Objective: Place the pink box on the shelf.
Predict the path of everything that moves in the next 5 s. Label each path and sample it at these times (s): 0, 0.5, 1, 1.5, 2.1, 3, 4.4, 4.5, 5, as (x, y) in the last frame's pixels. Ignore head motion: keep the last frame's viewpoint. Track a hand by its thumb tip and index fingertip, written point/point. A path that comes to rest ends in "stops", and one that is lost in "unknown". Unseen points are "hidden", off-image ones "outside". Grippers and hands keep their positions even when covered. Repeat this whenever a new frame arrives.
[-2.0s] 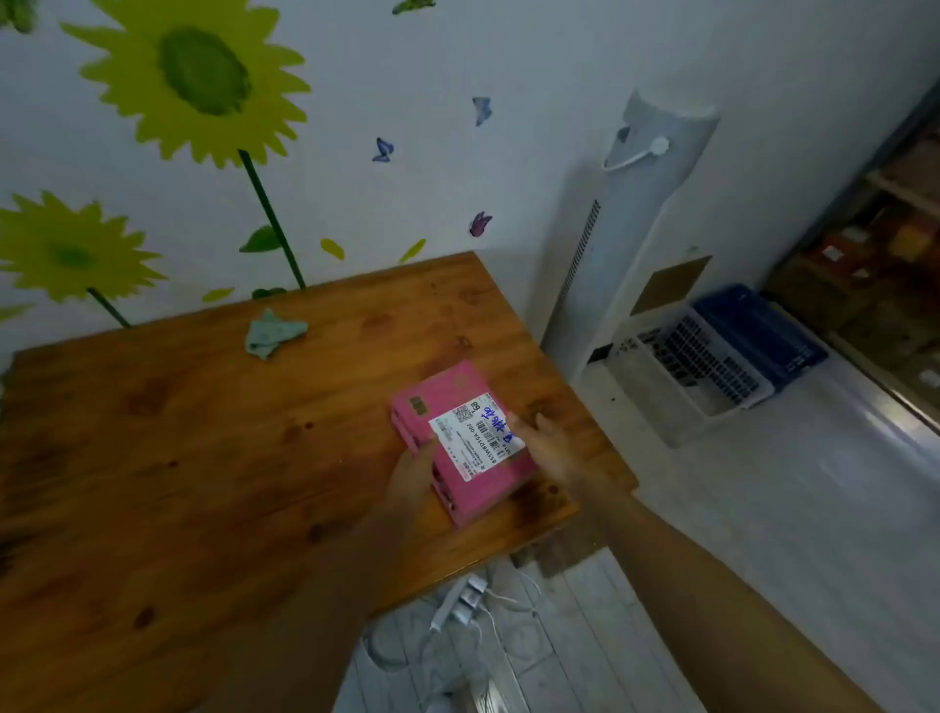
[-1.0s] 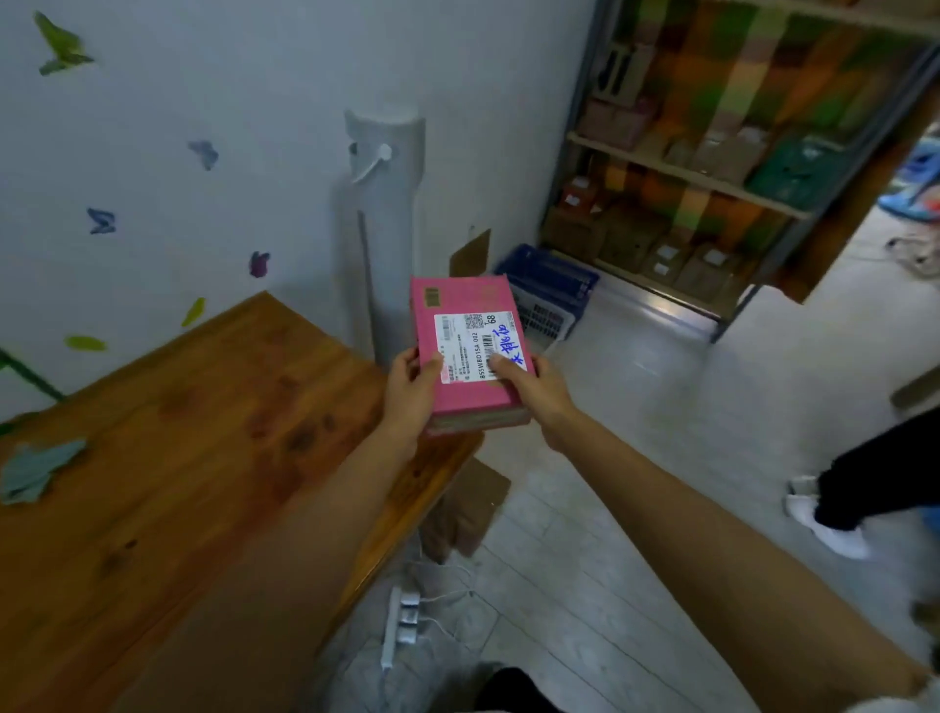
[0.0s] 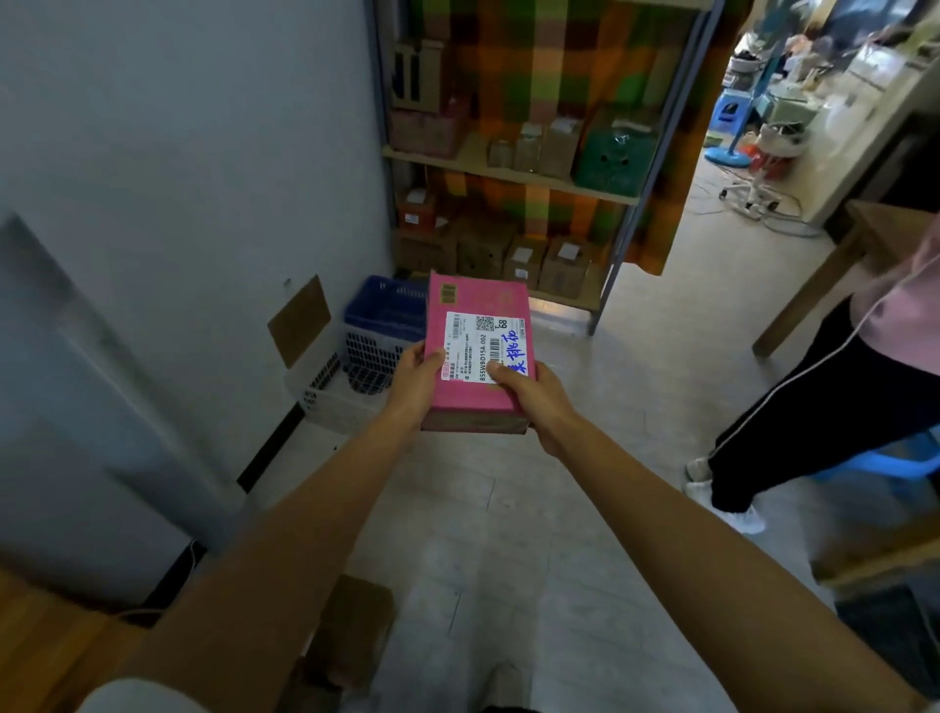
pink box with white label: (477, 350) (508, 292) (508, 224) (510, 197) (538, 175) (536, 119) (504, 79) (510, 85) (534, 108)
left hand: (440, 350)/(433, 345) (494, 283)/(474, 285) (503, 215)/(485, 214) (499, 183)/(488, 184) (533, 164)/(521, 162) (534, 98)/(529, 106) (488, 66)/(487, 71) (494, 72)/(493, 79) (517, 92)/(517, 100)
right hand: (487, 365)/(500, 361) (525, 291)/(535, 291) (514, 217)/(527, 219) (510, 182)/(525, 186) (546, 159)/(553, 157) (550, 102)/(551, 112) (517, 66)/(520, 68) (523, 70)/(525, 75) (542, 95)/(543, 100)

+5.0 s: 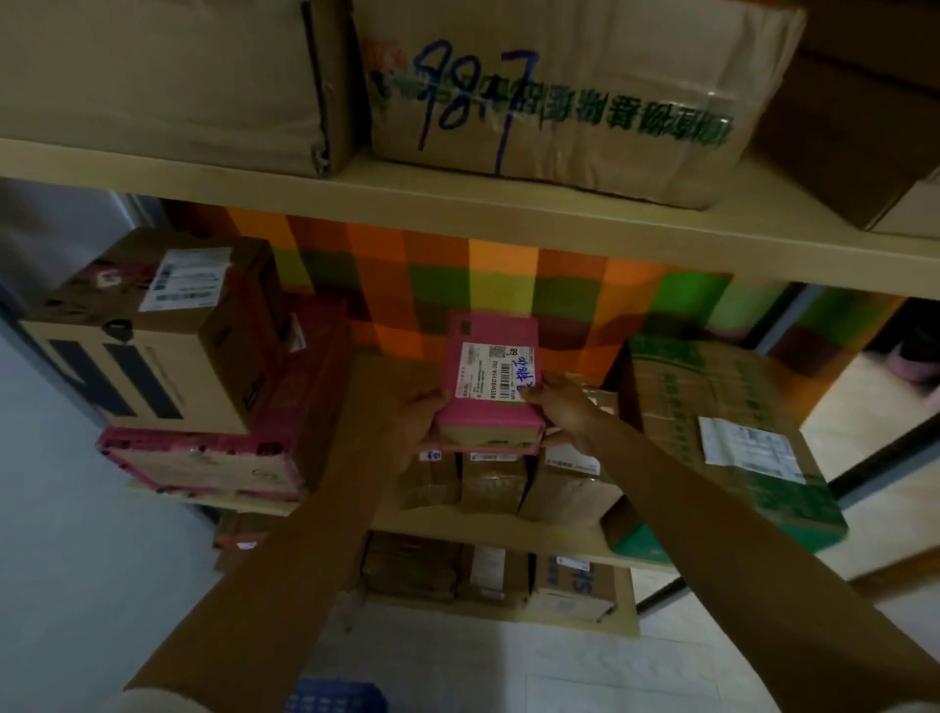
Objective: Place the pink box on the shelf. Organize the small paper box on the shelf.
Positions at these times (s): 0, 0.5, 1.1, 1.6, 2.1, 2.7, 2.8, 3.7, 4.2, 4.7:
pink box with white label: (492, 381) (506, 385) (503, 407) (503, 409) (501, 417) stops
left hand: (451, 393)/(452, 398) (467, 398)/(462, 399) (464, 415)/(457, 414) (467, 421)/(455, 425) (438, 343)/(443, 359) (454, 354)/(459, 369) (467, 361)/(474, 385) (836, 542)/(831, 523) unknown
right hand: (518, 389)/(517, 383) (533, 394)/(536, 382) (526, 421)/(535, 415) (526, 421)/(535, 420) (542, 342)/(542, 361) (553, 354)/(550, 365) (575, 364)/(570, 381) outside unknown

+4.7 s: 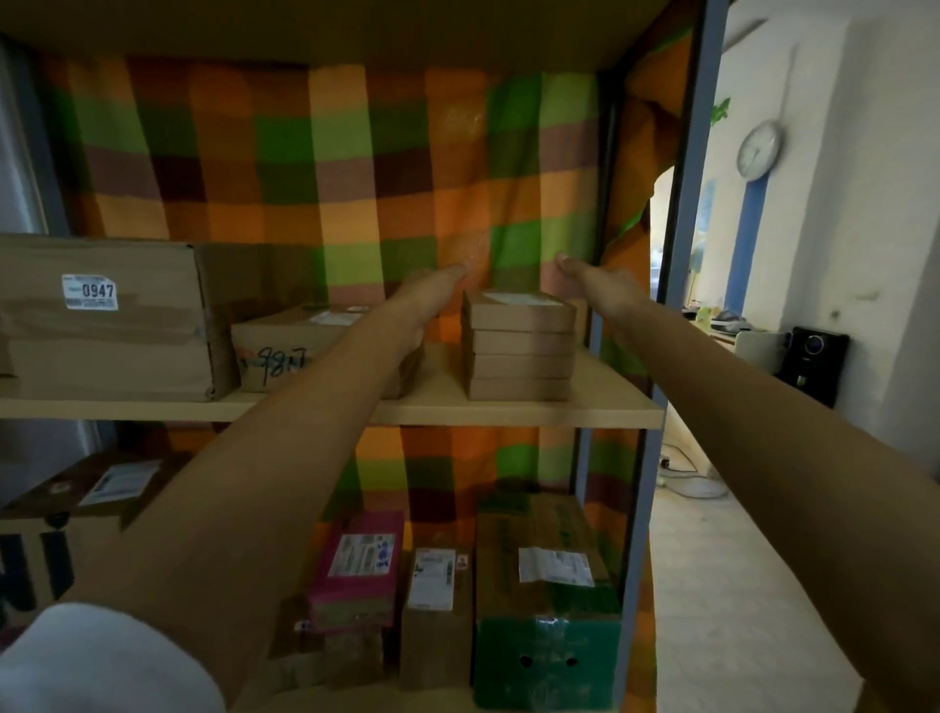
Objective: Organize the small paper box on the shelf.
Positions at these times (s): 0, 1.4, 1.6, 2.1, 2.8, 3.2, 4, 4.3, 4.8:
small flat brown cardboard box: (519, 310) (393, 327) (313, 330) (119, 334) outside outside (72, 342) (98, 378) (105, 400)
left hand: (471, 263)/(454, 277) (377, 341)/(375, 346) (288, 345)/(279, 349) (65, 352)/(75, 356) outside outside/(49, 332) (53, 392)/(40, 339) (42, 395)/(43, 388) (66, 406)/(39, 392)
right hand: (558, 254)/(570, 279) (401, 335)/(423, 334) (315, 336)/(371, 326) (122, 340)/(187, 336) outside outside (94, 281)/(131, 329) (123, 374)/(148, 372) (129, 383)/(158, 376)

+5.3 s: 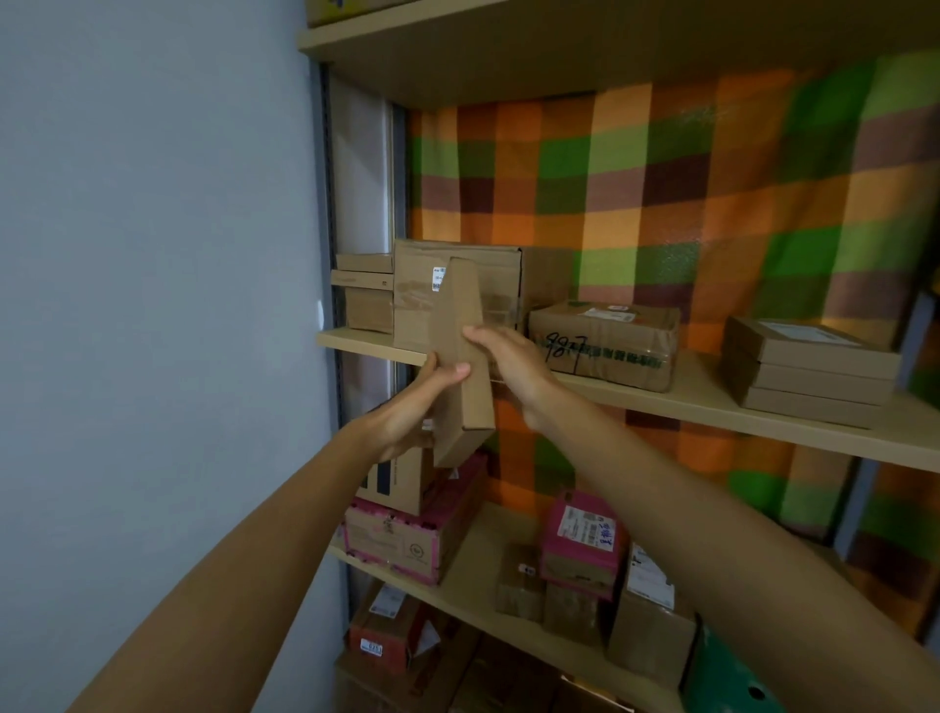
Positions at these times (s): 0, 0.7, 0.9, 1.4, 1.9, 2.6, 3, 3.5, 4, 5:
small flat brown cardboard box: (461, 363) (470, 346) (480, 366) (486, 387) (465, 418) (483, 383) (488, 416) (499, 422) (499, 441) (540, 402)
left hand: (477, 362)/(460, 345) (481, 353)/(497, 350) (445, 350)/(475, 352) (475, 393)/(470, 377) (436, 324)/(439, 349) (403, 327)/(464, 350) (470, 401)/(457, 405) (487, 398)/(465, 389) (498, 412)/(476, 392) (466, 348)/(496, 363)
right hand: (465, 327)/(468, 334) (483, 313)/(475, 325) (497, 350)/(488, 366) (501, 363)/(512, 357) (475, 399)/(493, 376) (519, 332)/(524, 350) (561, 337)/(522, 354) (506, 431)/(519, 414) (527, 382)/(534, 388) (599, 354)/(585, 373)

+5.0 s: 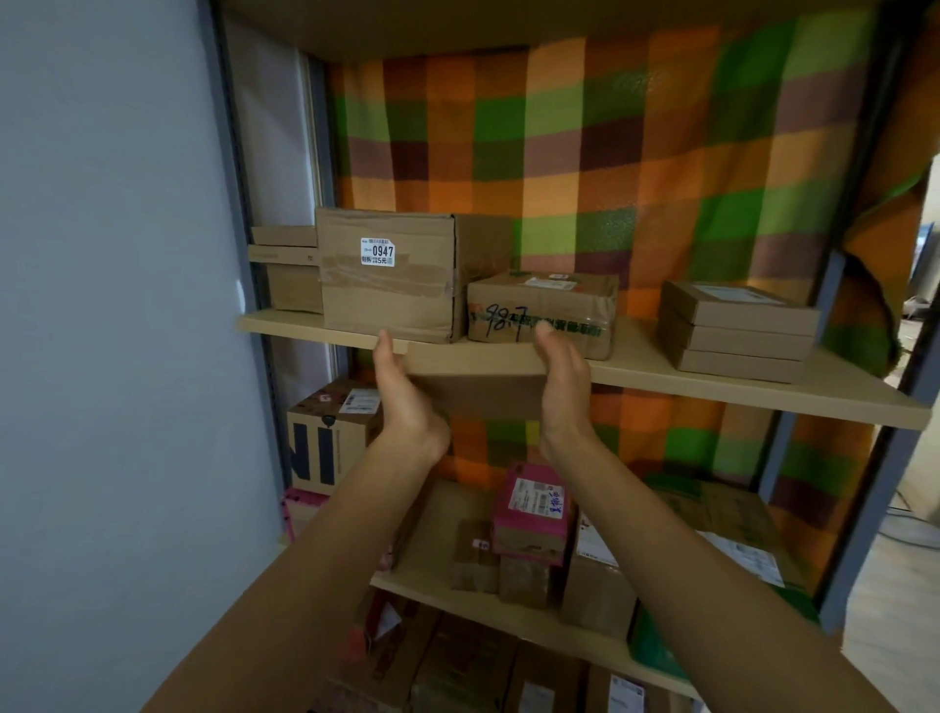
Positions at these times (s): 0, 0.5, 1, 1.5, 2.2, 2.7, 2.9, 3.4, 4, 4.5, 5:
small flat brown cardboard box: (477, 379) (514, 384) (510, 396) (508, 409) (506, 418) (509, 387) (509, 386) (506, 396) (483, 420) (506, 371) (514, 368)
left hand: (394, 325)/(431, 340) (476, 403)/(490, 392) (489, 407)/(482, 399) (479, 343)/(497, 369) (467, 339)/(472, 357) (406, 322)/(469, 336) (471, 352)/(478, 364) (488, 391)/(469, 377) (445, 324)/(453, 356) (428, 315)/(465, 331) (486, 377)/(476, 331)
right hand: (536, 325)/(522, 346) (538, 396)/(543, 388) (524, 415)/(538, 401) (532, 441)/(541, 410) (553, 349)/(542, 353) (574, 331)/(543, 347) (568, 336)/(543, 349) (517, 401)/(520, 394) (529, 366)/(541, 362) (598, 317)/(556, 351) (528, 380)/(528, 370)

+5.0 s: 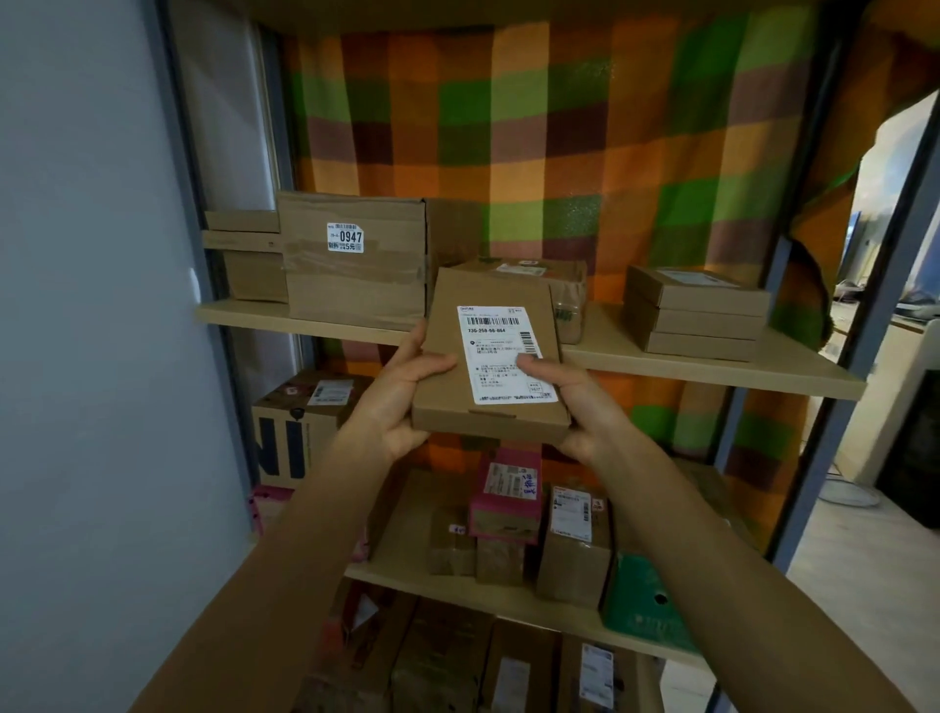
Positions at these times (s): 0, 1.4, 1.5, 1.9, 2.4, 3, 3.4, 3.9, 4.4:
small flat brown cardboard box: (492, 353) (617, 247) (621, 243) (633, 226) (646, 244) (608, 261) (578, 241) (535, 253) (530, 251)
left hand: (466, 363)/(453, 317) (601, 294)/(531, 241) (608, 282)/(539, 230) (609, 261)/(588, 221) (625, 274)/(593, 234) (587, 289)/(558, 246) (558, 256)/(538, 225) (521, 259)/(505, 244) (603, 215)/(585, 192)
right hand: (507, 365)/(505, 355) (628, 290)/(647, 237) (636, 278)/(648, 229) (649, 262)/(654, 225) (654, 273)/(667, 239) (623, 291)/(640, 249) (592, 258)/(604, 233) (547, 261)/(562, 249) (683, 226)/(699, 218)

